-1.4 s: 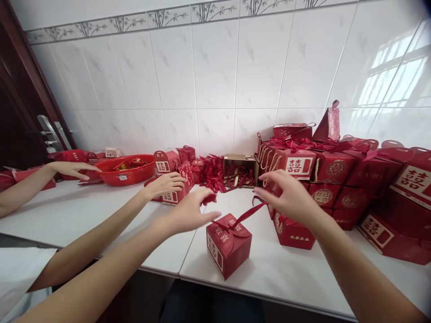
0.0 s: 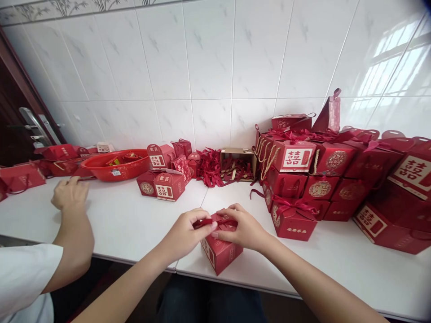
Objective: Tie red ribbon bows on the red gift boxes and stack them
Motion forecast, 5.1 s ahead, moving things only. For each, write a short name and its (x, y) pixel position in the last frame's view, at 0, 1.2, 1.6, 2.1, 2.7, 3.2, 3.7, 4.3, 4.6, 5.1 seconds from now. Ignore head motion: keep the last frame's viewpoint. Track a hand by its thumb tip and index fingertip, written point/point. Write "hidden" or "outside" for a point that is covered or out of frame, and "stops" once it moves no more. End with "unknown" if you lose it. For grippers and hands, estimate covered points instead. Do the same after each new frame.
red hexagonal gift box: (223, 246) (219, 247) (219, 247) (219, 247) (215, 244) (214, 265) (227, 246) (222, 249) stops
red satin ribbon: (217, 221) (219, 226) (223, 191) (224, 221) (214, 225) (221, 229) (225, 222) (225, 229) (226, 230) (229, 230)
left hand: (218, 224)/(209, 233) (168, 176)/(184, 179) (228, 138)/(240, 134) (187, 208)/(186, 200) (191, 218)/(189, 225) (216, 224)/(209, 238) (214, 229)/(228, 221) (221, 223)/(227, 227) (213, 228)/(213, 231) (211, 224)/(210, 229)
right hand: (214, 237)/(216, 215) (258, 197)/(261, 212) (235, 138)/(211, 149) (258, 201)/(259, 183) (245, 224)/(251, 231) (220, 221)/(226, 228) (227, 226)/(227, 230) (231, 231)/(234, 230) (244, 226)/(246, 227) (246, 227)/(251, 228)

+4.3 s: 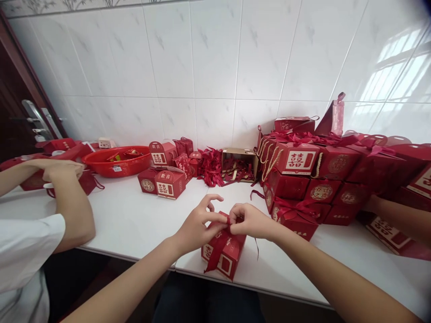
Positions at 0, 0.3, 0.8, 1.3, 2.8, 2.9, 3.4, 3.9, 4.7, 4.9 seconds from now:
red hexagonal gift box: (224, 249) (223, 247) (223, 246) (224, 248) (327, 232) stops
red satin ribbon: (224, 229) (225, 229) (228, 230) (228, 231) (338, 218) stops
red satin ribbon: hidden hidden hidden hidden hidden hidden hidden (210, 166) (229, 177) (208, 195)
left hand: (222, 222)/(228, 227) (214, 227)/(214, 231) (212, 223)/(211, 228) (208, 227)/(206, 233) (216, 231)/(210, 222) (220, 222)/(210, 212) (214, 191)/(211, 182) (222, 197)/(226, 196) (215, 190)/(212, 189) (208, 191)/(210, 189)
right hand: (232, 231)/(235, 230) (245, 226)/(248, 227) (247, 227)/(252, 228) (247, 231)/(251, 231) (265, 232)/(265, 205) (237, 221)/(235, 201) (219, 194)/(218, 184) (221, 180)/(221, 184) (307, 140)/(301, 139) (275, 145)/(269, 142)

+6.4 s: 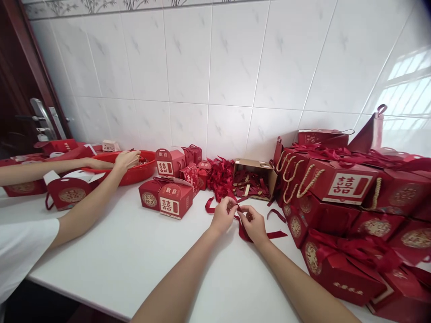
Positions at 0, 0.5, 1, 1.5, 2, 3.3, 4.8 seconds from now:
small dark red strap with gold stud: (238, 209) (243, 218) (243, 224) (243, 228) (239, 228) (297, 182) (293, 163)
flat red patterned gift pouch: (190, 177) (190, 177) (190, 177) (190, 177) (190, 177) (266, 183) (288, 187)
left hand: (236, 206)/(236, 205) (242, 207)/(241, 207) (241, 208)/(242, 206) (239, 210)/(239, 210) (236, 212)/(236, 211) (275, 157)/(267, 152) (285, 170)/(274, 168)
right hand: (238, 212)/(238, 210) (242, 210)/(241, 206) (243, 211)/(243, 208) (241, 212)/(241, 210) (238, 216)/(237, 214) (302, 176)/(301, 171) (326, 167)/(347, 166)

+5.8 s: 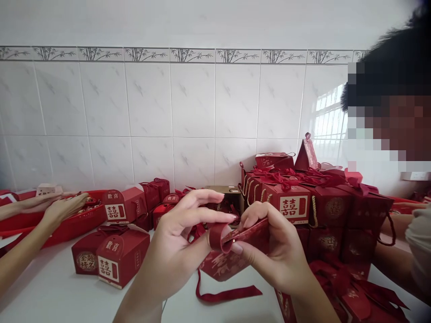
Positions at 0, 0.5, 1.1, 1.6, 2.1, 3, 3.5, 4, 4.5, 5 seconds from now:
small dark red strap with gold stud: (219, 237) (219, 237) (219, 234) (217, 234) (218, 234) (219, 235) (222, 240) (228, 260) (227, 256) (231, 238)
flat red patterned gift pouch: (234, 251) (237, 252) (237, 249) (237, 248) (237, 249) (241, 239) (244, 236) (247, 226) (247, 227) (250, 237)
left hand: (221, 228)/(232, 223) (229, 230)/(237, 229) (227, 224)/(233, 222) (223, 225)/(231, 219) (225, 225)/(233, 221) (221, 231)/(236, 222) (225, 232)/(239, 231) (227, 250)/(245, 259) (230, 244)/(243, 247) (231, 236)/(216, 192)
right hand: (234, 248)/(249, 234) (236, 247)/(250, 233) (239, 243)/(253, 232) (239, 243)/(253, 232) (239, 244)/(252, 233) (245, 243)/(258, 234) (246, 240)/(259, 232) (251, 246)/(266, 246) (248, 244)/(263, 245) (249, 236)/(269, 233)

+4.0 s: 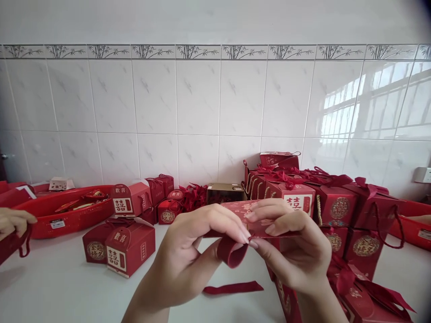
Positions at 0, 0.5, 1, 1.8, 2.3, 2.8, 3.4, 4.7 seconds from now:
red satin ribbon: (217, 290) (217, 290) (217, 290) (217, 290) (217, 290) (217, 290) (211, 290) (220, 272)
small dark red strap with gold stud: (232, 251) (231, 248) (235, 231) (193, 200) (286, 147) hidden hidden hidden
flat red patterned gift pouch: (251, 220) (251, 222) (253, 233) (223, 229) (307, 149) (312, 169) stops
left hand: (231, 242)/(249, 250) (234, 236)/(247, 239) (235, 228)/(221, 185) (202, 210)/(135, 152) unknown
right hand: (254, 240)/(270, 240) (251, 238)/(267, 239) (253, 230)/(272, 228) (249, 231)/(248, 196) (312, 153)/(313, 149) (296, 214)/(280, 208) (218, 310)/(216, 316) (256, 266)/(254, 275)

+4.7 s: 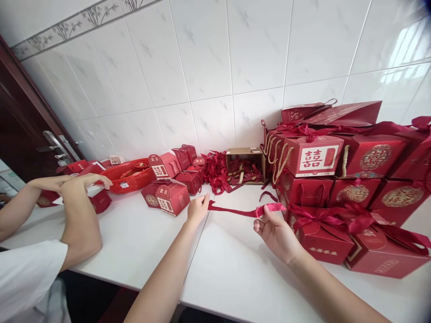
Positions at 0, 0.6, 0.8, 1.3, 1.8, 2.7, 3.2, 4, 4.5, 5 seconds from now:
red satin ribbon: (236, 212) (232, 232) (229, 233) (222, 251) (227, 273) outside outside outside outside outside
red hexagonal gift box with open flaps: (172, 198) (172, 198) (172, 198) (170, 195) (204, 224) (261, 302) (260, 300) (260, 309) outside (256, 297)
left hand: (211, 198)/(208, 197) (213, 199)/(210, 199) (212, 196)/(209, 200) (177, 189)/(153, 192) (185, 212)/(194, 208) (254, 279)/(265, 274) (255, 281)/(261, 274) (258, 270)/(265, 282) (254, 234)/(254, 235) (229, 259)/(229, 251)
right hand: (264, 206)/(263, 213) (247, 230)/(250, 243) (240, 241)/(241, 253) (246, 230)/(243, 236) (238, 248)/(245, 275) outside outside outside (272, 276)/(260, 275) outside

